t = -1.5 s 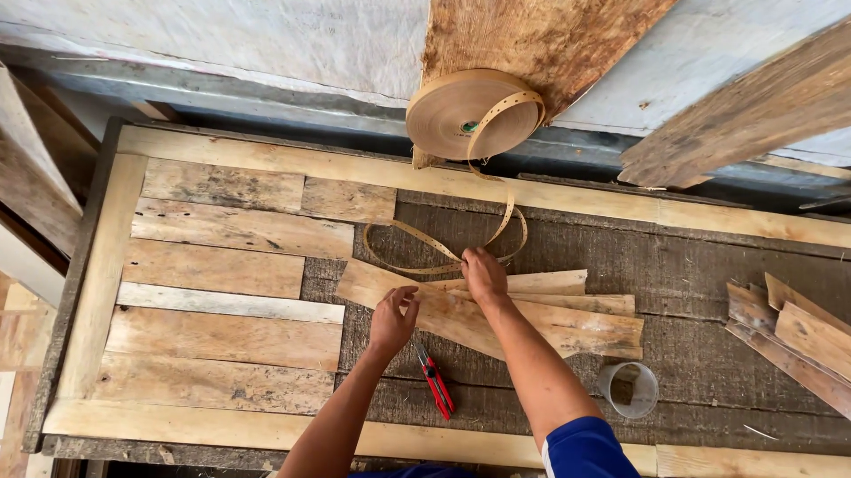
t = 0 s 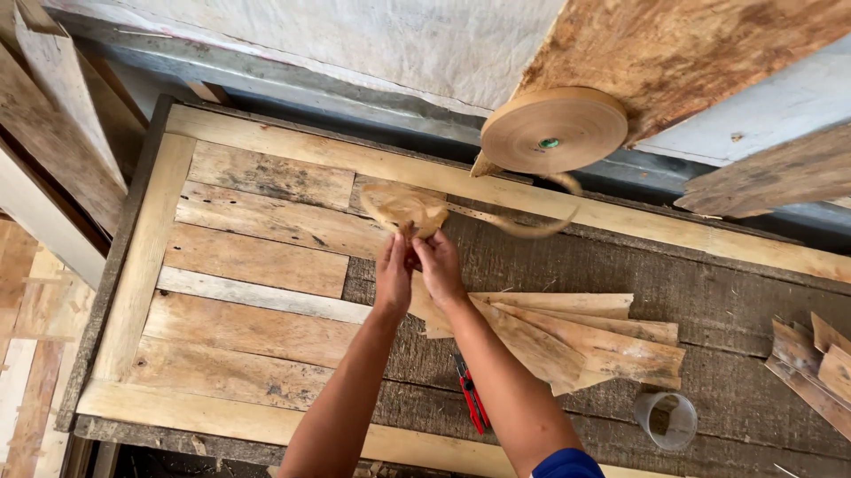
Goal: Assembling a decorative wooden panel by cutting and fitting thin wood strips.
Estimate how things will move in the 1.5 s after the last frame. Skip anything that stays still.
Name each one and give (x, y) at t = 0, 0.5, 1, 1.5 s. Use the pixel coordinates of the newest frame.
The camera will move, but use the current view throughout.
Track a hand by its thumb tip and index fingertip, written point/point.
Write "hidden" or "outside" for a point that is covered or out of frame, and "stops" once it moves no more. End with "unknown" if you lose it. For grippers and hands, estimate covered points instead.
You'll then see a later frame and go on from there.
perforated brown tape strip: (425, 216) (394, 218) (419, 196) (430, 167)
left hand: (396, 237)/(414, 228) (334, 183)/(335, 178) (357, 187)/(361, 181) (367, 171)/(354, 156)
right hand: (415, 240)/(410, 240) (393, 242)/(398, 233) (487, 220)/(490, 222) (527, 193)/(544, 175)

